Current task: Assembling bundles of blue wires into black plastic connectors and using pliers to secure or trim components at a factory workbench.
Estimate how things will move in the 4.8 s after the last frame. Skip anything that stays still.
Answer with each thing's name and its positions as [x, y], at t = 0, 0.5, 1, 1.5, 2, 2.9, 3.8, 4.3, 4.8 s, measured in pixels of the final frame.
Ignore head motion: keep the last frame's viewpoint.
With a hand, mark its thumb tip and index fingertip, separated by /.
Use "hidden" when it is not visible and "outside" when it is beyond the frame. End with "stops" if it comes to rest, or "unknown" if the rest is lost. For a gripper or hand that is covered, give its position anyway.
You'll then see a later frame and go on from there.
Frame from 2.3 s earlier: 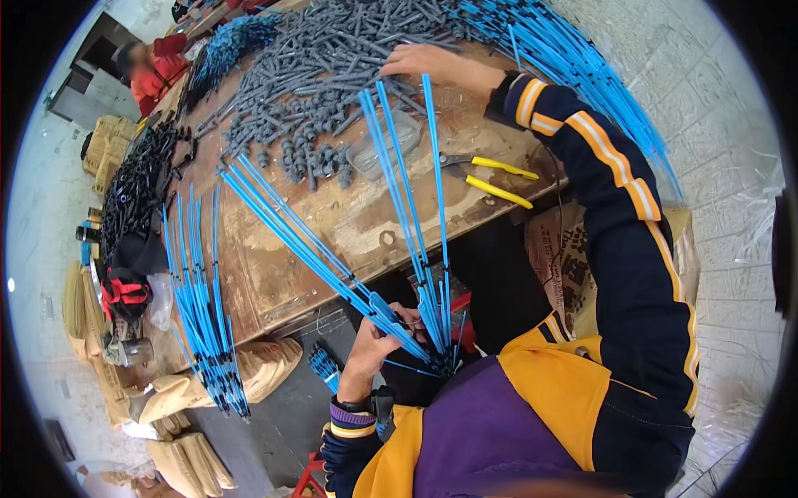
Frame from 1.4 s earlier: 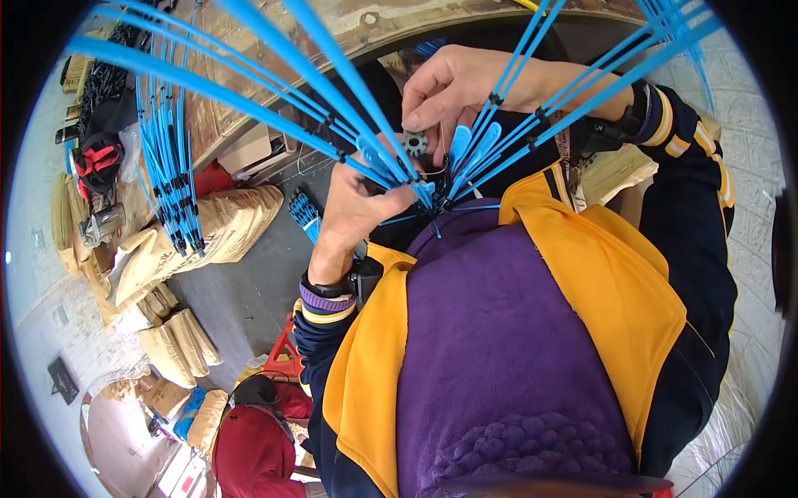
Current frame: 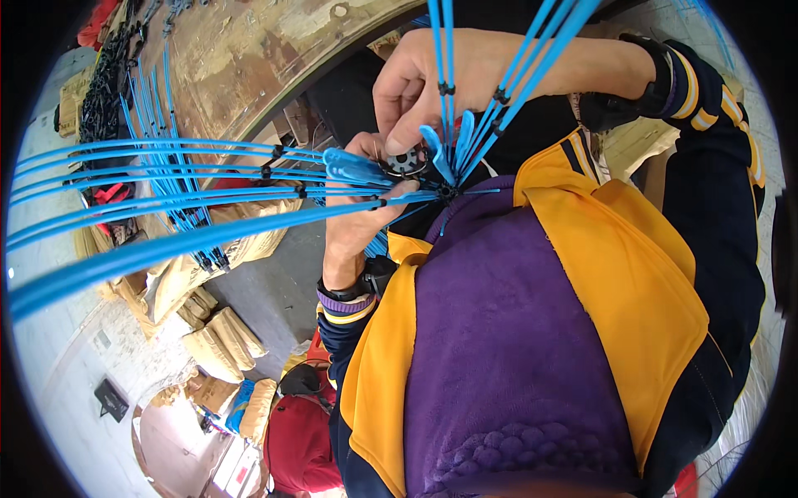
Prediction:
blue umbrella rib frame: [411, 168] [389, 154] [404, 144] [401, 152] [380, 171] [390, 138] [383, 92] [389, 102] [400, 138]
gray plastic notched hub: [405, 162] [376, 151] [400, 135] [403, 152] [387, 177] [394, 137] [386, 98] [389, 105] [398, 148]
left hand: [419, 182]/[390, 167] [396, 166]/[375, 145] [387, 179]/[377, 147] [386, 175]/[386, 152] [379, 185]/[376, 169] [376, 148]/[371, 123] [402, 110]/[366, 99] [409, 125]/[387, 109] [415, 167]/[396, 140]
right hand: [393, 148]/[401, 142] [388, 121]/[372, 129] [418, 155]/[399, 122] [416, 177]/[404, 143] [411, 186]/[392, 156] [405, 153]/[377, 136] [430, 83]/[396, 47] [466, 35]/[395, 43] [440, 149]/[431, 149]

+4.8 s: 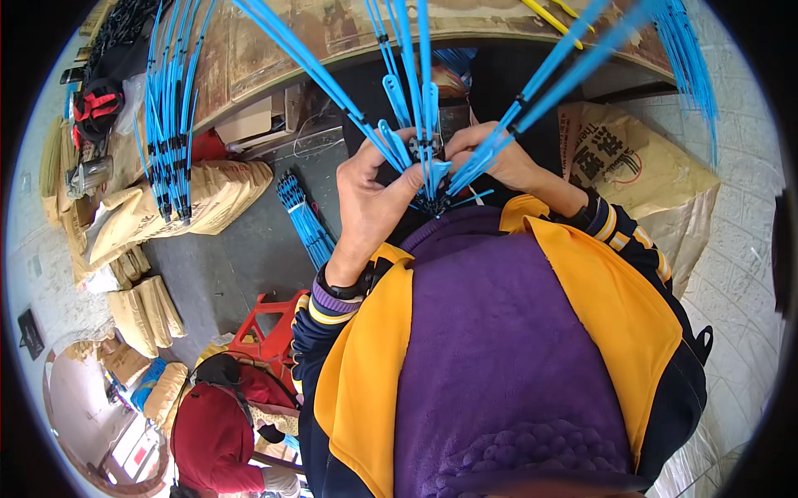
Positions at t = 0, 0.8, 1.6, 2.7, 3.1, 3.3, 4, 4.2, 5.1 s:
blue umbrella rib frame: [421, 139] [387, 90] [433, 150] [449, 64] [408, 64] [425, 70] [352, 94] [355, 101] [392, 160]
gray plastic notched hub: [421, 146] [395, 112] [421, 159] hidden hidden hidden hidden hidden [393, 157]
yellow-handled pliers: [552, 15] outside [519, 158] [528, 141] [495, 102] [516, 144] [436, 102] [469, 145] [475, 155]
left hand: [430, 168]/[421, 139] [420, 112]/[407, 95] [463, 172]/[453, 137] [468, 149]/[453, 115] [443, 125]/[432, 95] [453, 134]/[447, 103] [400, 127]/[393, 101] [406, 145]/[407, 119] [433, 177]/[425, 145]
right hand: [450, 162]/[441, 160] [513, 33]/[520, 17] [516, 169]/[496, 146] [525, 145]/[498, 115] [508, 100]/[477, 76] [532, 148]/[496, 142] [460, 107]/[440, 98] [477, 125]/[472, 131] [471, 170]/[480, 175]

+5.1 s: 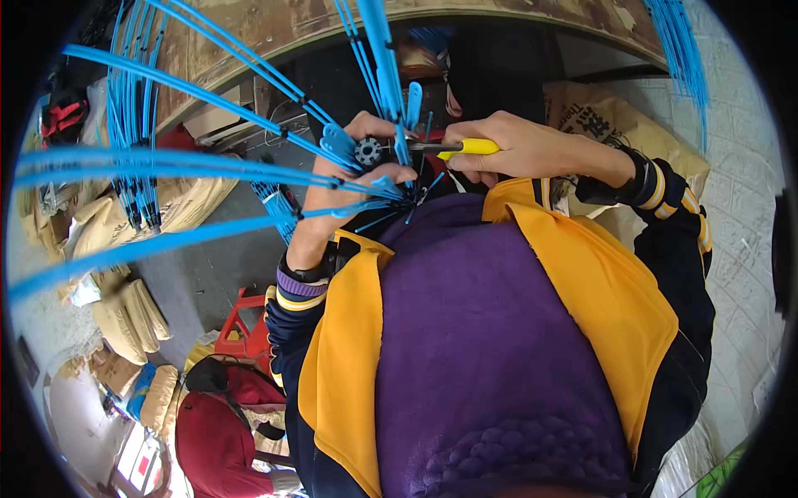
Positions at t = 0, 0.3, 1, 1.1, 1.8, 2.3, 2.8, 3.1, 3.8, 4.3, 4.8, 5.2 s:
blue umbrella rib frame: [368, 156] [372, 162] [337, 138] [292, 141] [135, 131] hidden hidden hidden hidden hidden hidden hidden
yellow-handled pliers: [459, 148] [467, 157] [436, 131] [443, 125] [486, 43] outside outside outside [560, 4] stops
left hand: [413, 172]/[404, 138] [415, 183]/[403, 154] [394, 168]/[377, 138] [341, 149]/[324, 125] [164, 26]/[149, 18] [475, 115]/[526, 74] [625, 201]/[693, 172] [673, 199]/[714, 180] [577, 117]/[602, 118] [564, 117]/[582, 115] [519, 92]/[535, 91] [518, 61]/[557, 48]
right hand: [454, 163]/[462, 166] [464, 174]/[473, 182] [433, 157]/[455, 143] [431, 140]/[442, 137] [480, 37]/[473, 57] [520, 11]/outside [551, 19]/[556, 0] [549, 16]/outside [652, 11]/[672, 9] [639, 14]/[654, 5] unknown

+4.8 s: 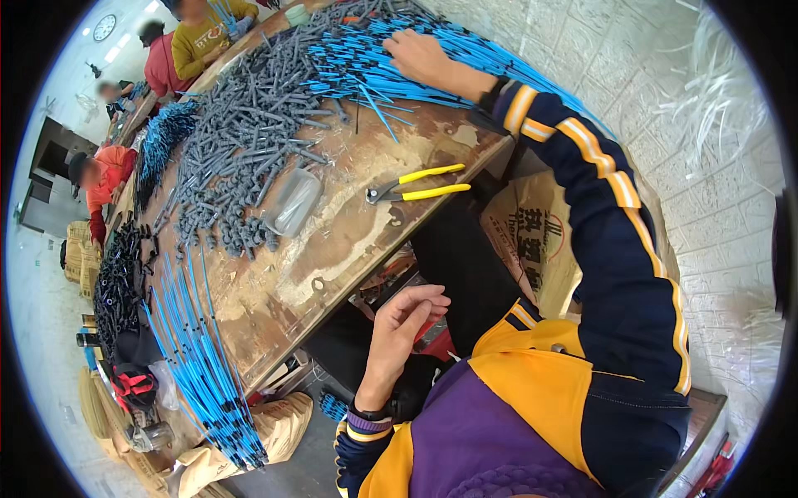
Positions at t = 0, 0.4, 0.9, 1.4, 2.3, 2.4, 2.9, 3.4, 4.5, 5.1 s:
bunch of blue ribs with black joints: hidden [305, 72] [318, 134] [335, 207] [298, 305] [303, 308] [282, 309] [299, 345] [320, 259] [285, 380]
left hand: [428, 304]/[439, 290] [378, 347]/[385, 329] [396, 493]/[398, 487] [416, 488]/[432, 478] [268, 306]/[270, 314] [286, 319]/[288, 332] [230, 282]/[227, 264] [257, 370]/[242, 355] [282, 186]/[287, 184] [251, 426]/[237, 419]
right hand: [390, 59]/[391, 51] [328, 66]/[333, 55] [346, 216]/[341, 200] [362, 210]/[354, 194] [377, 70]/[376, 61] [384, 57]/[382, 49] [303, 155]/[280, 149] [412, 55]/[408, 48] [361, 171]/[357, 156] [383, 38]/[389, 31]

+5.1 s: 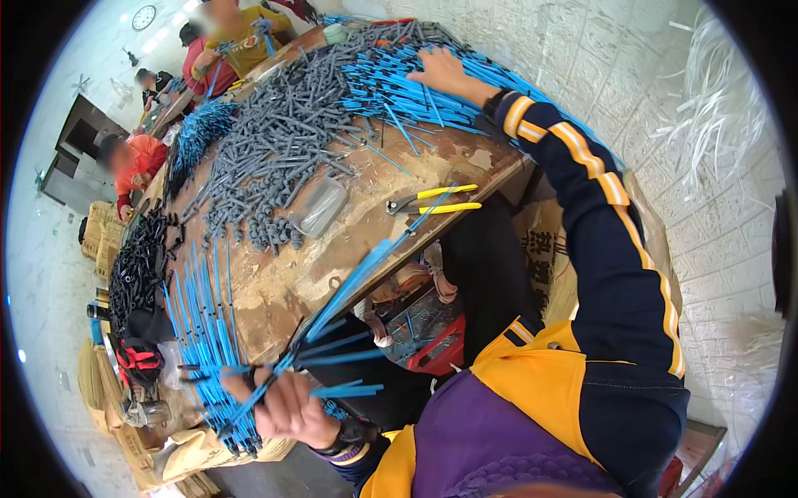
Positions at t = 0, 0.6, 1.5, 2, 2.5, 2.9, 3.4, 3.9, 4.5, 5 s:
bunch of blue ribs with black joints: [293, 359] [265, 363] [306, 327] [297, 282] [322, 304] [284, 342] [296, 304] [311, 281] [289, 298] [268, 320]
left hand: [255, 397]/[244, 388] [187, 398]/[183, 394] [280, 337]/[265, 315] [257, 257]/[262, 244] [279, 284]/[266, 272] [238, 348]/[243, 330] [250, 254]/[251, 236] [276, 240]/[275, 237] [260, 273]/[254, 266] [234, 296]/[229, 292]
right hand: [404, 68]/[409, 62] [323, 152]/[303, 152] [413, 91]/[415, 81] [354, 138]/[349, 122] [409, 87]/[408, 85] [401, 59]/[404, 54] [317, 166]/[309, 147] [329, 217]/[330, 209] [297, 154]/[298, 148] [310, 272]/[301, 259]

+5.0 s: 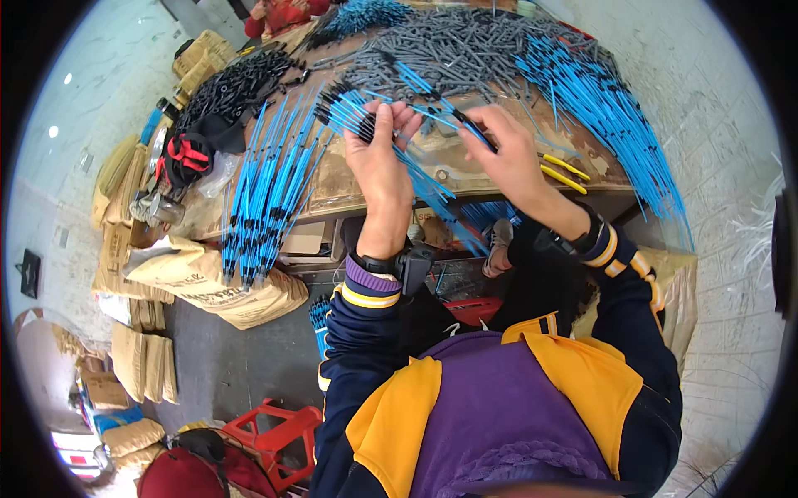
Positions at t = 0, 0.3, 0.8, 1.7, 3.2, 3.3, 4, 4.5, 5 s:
bunch of blue ribs with black joints: [393, 147] [397, 164] [382, 223] [466, 289] [465, 255] [465, 255] [461, 261] [470, 261] [475, 261]
left hand: [382, 107]/[376, 104] [385, 117]/[377, 114] [324, 225]/[343, 171] [487, 296]/[498, 276] [476, 250]/[485, 245] unknown
right hand: [461, 133]/[462, 118] [452, 169]/[452, 156] [572, 86]/[571, 99] [495, 133]/[485, 137] [505, 240]/[482, 223] [505, 241]/[483, 224] [499, 241]/[480, 228] [500, 244]/[484, 229] [503, 247]/[487, 229]

